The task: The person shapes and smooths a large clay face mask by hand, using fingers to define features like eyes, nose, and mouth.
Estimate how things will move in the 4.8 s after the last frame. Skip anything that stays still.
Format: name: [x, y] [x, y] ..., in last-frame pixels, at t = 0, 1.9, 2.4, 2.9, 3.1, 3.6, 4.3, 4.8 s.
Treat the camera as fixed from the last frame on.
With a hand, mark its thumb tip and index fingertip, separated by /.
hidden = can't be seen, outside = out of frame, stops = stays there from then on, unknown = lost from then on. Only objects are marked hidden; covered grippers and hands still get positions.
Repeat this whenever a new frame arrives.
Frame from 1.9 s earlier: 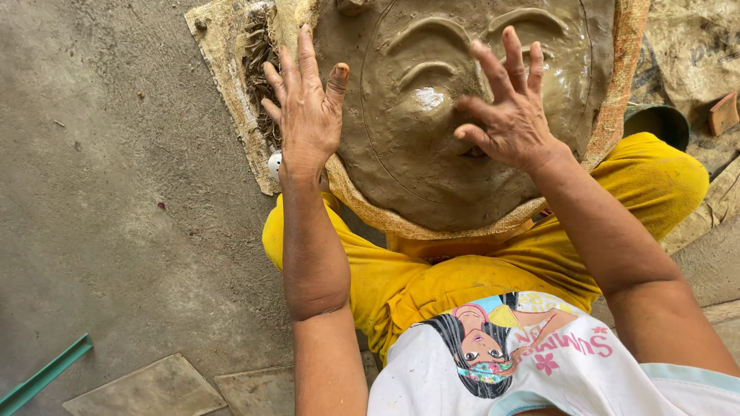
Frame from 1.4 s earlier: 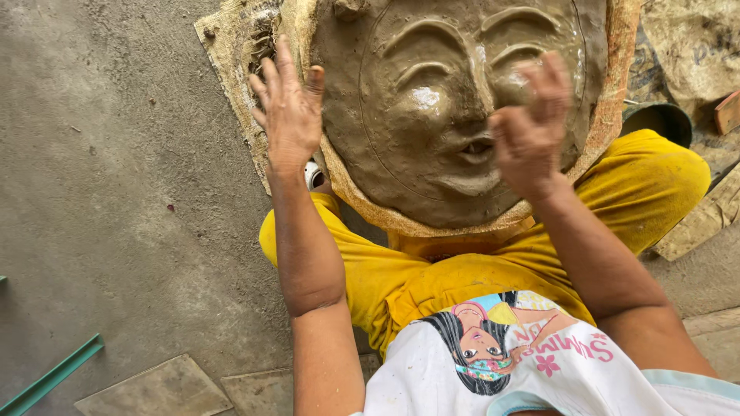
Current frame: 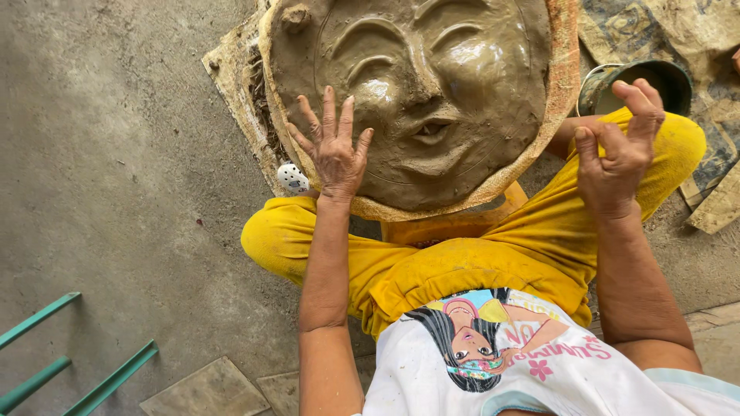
large clay face mask on sack-covered board: [414, 72] [436, 52] [419, 59] [438, 41] [431, 46] [425, 41] stops
small lump of clay: [295, 17] [295, 17] [295, 17] [295, 17] [295, 17] [296, 44] [373, 94] [427, 201]
left hand: [370, 124]/[345, 95] [287, 98]/[255, 86] [279, 90]/[246, 76] [286, 80]/[247, 71] [273, 89]/[238, 70] [306, 64]/[287, 44] [362, 114]/[371, 111] [426, 209]/[424, 185]
right hand: [568, 130]/[574, 130] [656, 66]/[668, 80] [425, 111]/[403, 93] [614, 17]/[619, 8] [625, 32]/[633, 22] [607, 45]/[605, 35] [472, 156]/[467, 133] [435, 201]/[427, 186]

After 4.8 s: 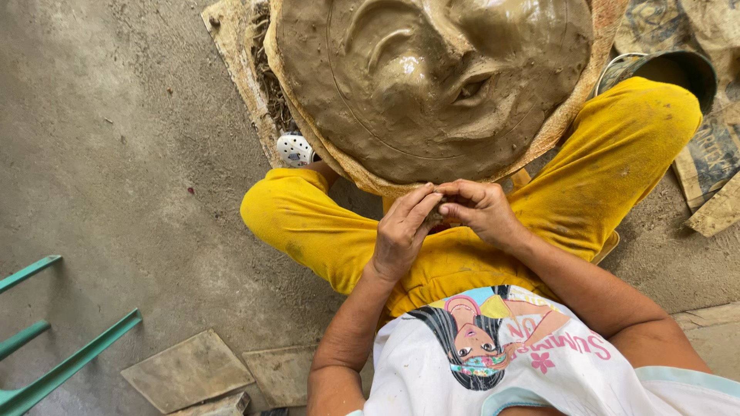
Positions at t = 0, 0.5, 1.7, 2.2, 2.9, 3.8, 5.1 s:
small lump of clay: [436, 211] [441, 210] [284, 52] [309, 39] [316, 45] stops
left hand: [434, 217]/[434, 194] [437, 214]/[435, 196] [298, 61]/[278, 44] [317, 53]/[301, 34] [330, 89]/[288, 48] [372, 75]/[350, 33] [393, 94]/[381, 51]
right hand: [443, 206]/[435, 191] [444, 213]/[438, 199] [439, 103]/[432, 95] [463, 103]/[486, 55] [447, 116]/[448, 52] [438, 116]/[447, 37] [454, 112]/[455, 50]

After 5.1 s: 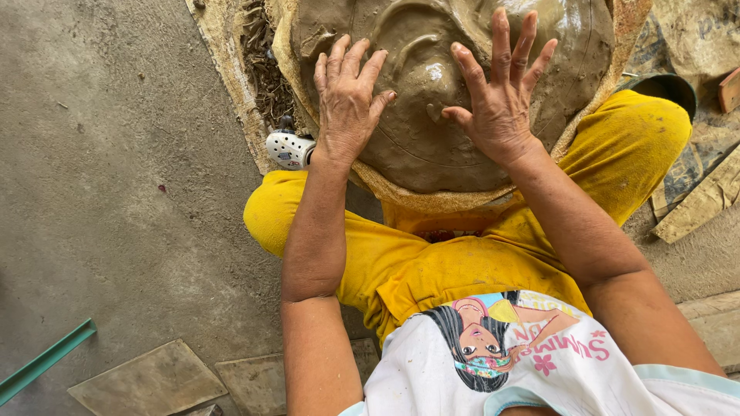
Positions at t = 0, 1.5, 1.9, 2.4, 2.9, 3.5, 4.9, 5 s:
left hand: [391, 99]/[381, 54] [388, 97]/[377, 51] [389, 95]/[378, 49] [389, 94]/[377, 47] [388, 94]/[374, 47] [387, 91]/[373, 44] stops
right hand: [450, 120]/[458, 59] [462, 109]/[449, 56] [459, 108]/[450, 52] [448, 123]/[434, 65] [449, 130]/[434, 76] [438, 121]/[423, 74] [436, 117]/[446, 27] [431, 106]/[448, 15]

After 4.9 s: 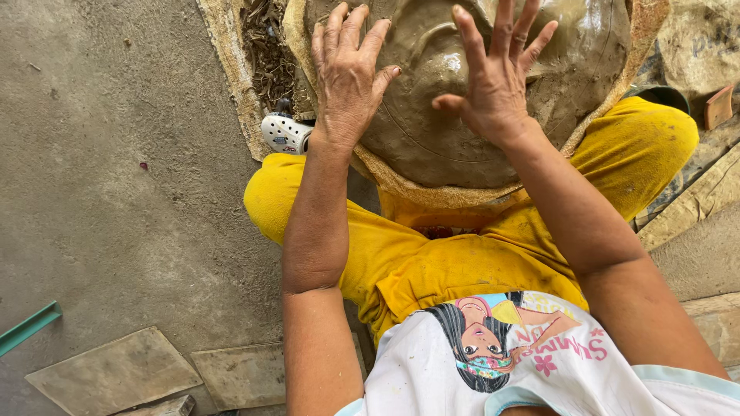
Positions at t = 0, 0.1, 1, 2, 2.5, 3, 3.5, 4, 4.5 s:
large clay face mask on sack-covered board: [472, 49] [472, 49] [472, 49] [472, 49] [472, 49] [472, 49] [472, 49] [472, 49] [470, 20]
left hand: [396, 72]/[385, 22] [396, 73]/[384, 23] [392, 69]/[377, 19] [380, 66]/[360, 16] [381, 67]/[362, 14] [380, 70]/[364, 17] [420, 131]/[390, 68] [434, 164]/[499, 136] [471, 179]/[470, 153]
right hand: [443, 108]/[465, 14] [439, 96]/[467, 2] [441, 131]/[434, 56] [433, 144]/[420, 55] [440, 74]/[459, 4] [445, 123]/[432, 84] [605, 55]/[617, 45] [520, 172]/[521, 146] [616, 139]/[615, 131]

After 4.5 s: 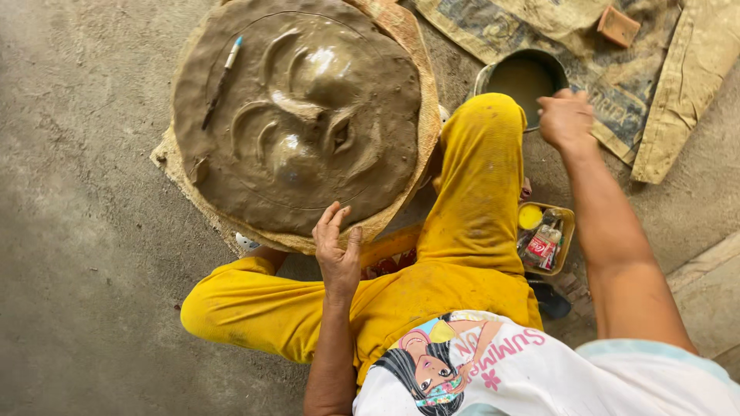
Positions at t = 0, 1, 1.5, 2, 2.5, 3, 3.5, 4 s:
large clay face mask on sack-covered board: [303, 116] [307, 123] [326, 114] [322, 119] [322, 119] [320, 120] stops
left hand: [360, 228]/[349, 208] [393, 203]/[365, 159] [343, 171]/[313, 144] [356, 153]/[311, 138] [373, 174]/[331, 146] [365, 194]/[333, 160] [331, 172]/[304, 158] [357, 202]/[339, 172]
right hand: [541, 112]/[538, 104] [422, 133]/[412, 121] [454, 102]/[448, 110] [448, 101]/[449, 109] [447, 103]/[444, 109] stops

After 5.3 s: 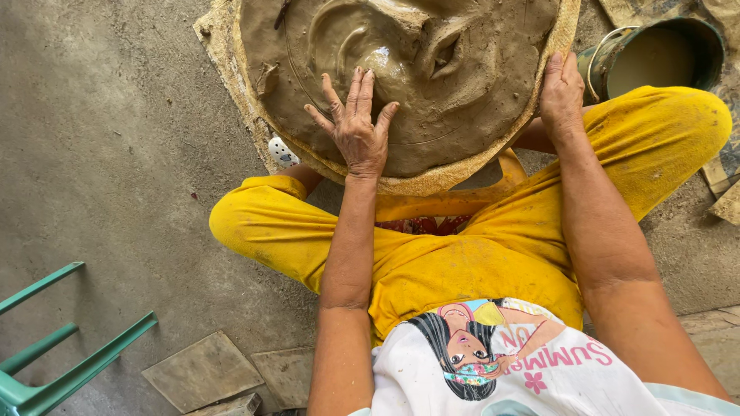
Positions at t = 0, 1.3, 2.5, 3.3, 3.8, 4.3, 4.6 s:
left hand: [400, 103]/[370, 74] [408, 88]/[371, 64] [426, 173]/[417, 114] [432, 166]/[391, 112] [425, 149]/[387, 97] [426, 167]/[410, 105] [417, 140]/[396, 79]

